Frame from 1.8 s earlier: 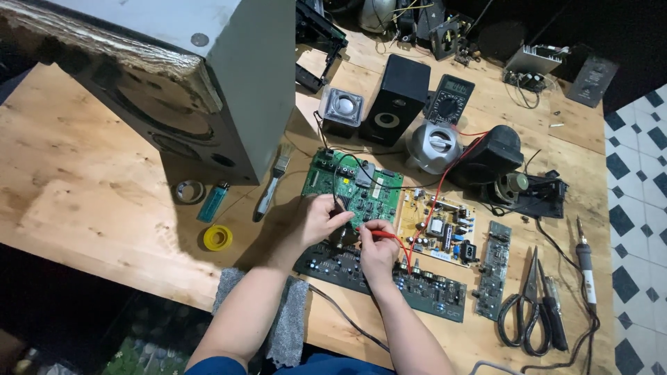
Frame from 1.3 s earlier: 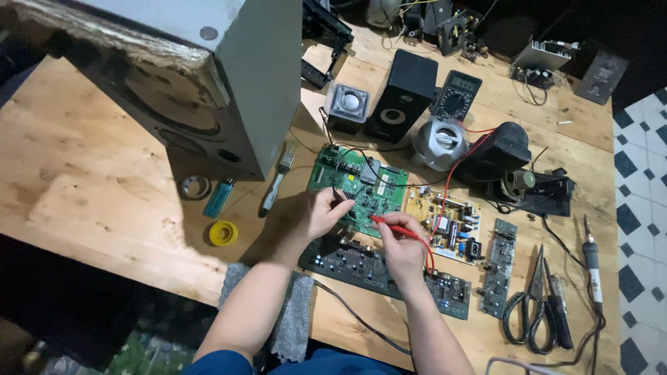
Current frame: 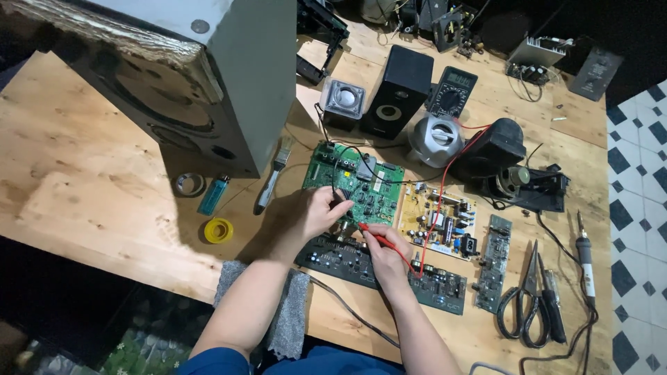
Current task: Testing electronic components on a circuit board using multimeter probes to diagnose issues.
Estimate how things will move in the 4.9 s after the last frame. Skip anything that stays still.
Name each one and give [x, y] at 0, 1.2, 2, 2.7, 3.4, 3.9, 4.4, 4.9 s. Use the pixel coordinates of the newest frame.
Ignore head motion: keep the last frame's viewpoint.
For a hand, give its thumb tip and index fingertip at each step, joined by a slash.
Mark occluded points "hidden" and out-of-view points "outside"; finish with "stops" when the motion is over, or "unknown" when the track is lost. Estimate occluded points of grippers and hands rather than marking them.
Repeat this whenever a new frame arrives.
black multimeter probe: [341, 204] [342, 205] [342, 205] [344, 206] [345, 208] [345, 210] [347, 217] [340, 206]
left hand: [349, 203]/[345, 207] [355, 205]/[350, 208] [355, 206]/[351, 207] [357, 208]/[353, 210] [357, 210]/[352, 210] [359, 212]/[353, 214] [362, 222]/[356, 220] [353, 210]/[348, 211]

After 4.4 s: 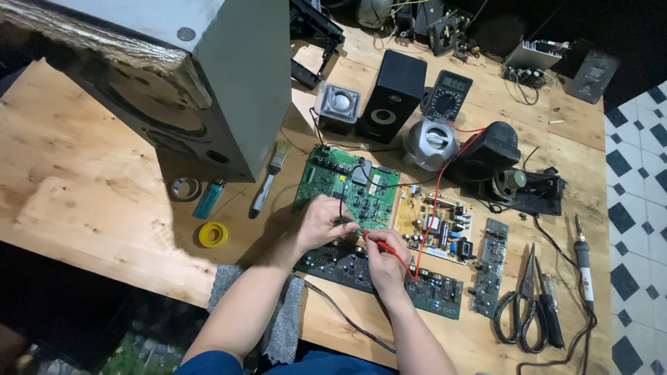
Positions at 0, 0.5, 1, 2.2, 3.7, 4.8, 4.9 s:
left hand: [358, 225]/[352, 223] [349, 213]/[344, 214] [352, 216]/[347, 218] [354, 217]/[352, 217] [354, 216]/[352, 214] [358, 222]/[354, 220] [358, 221]/[354, 219]

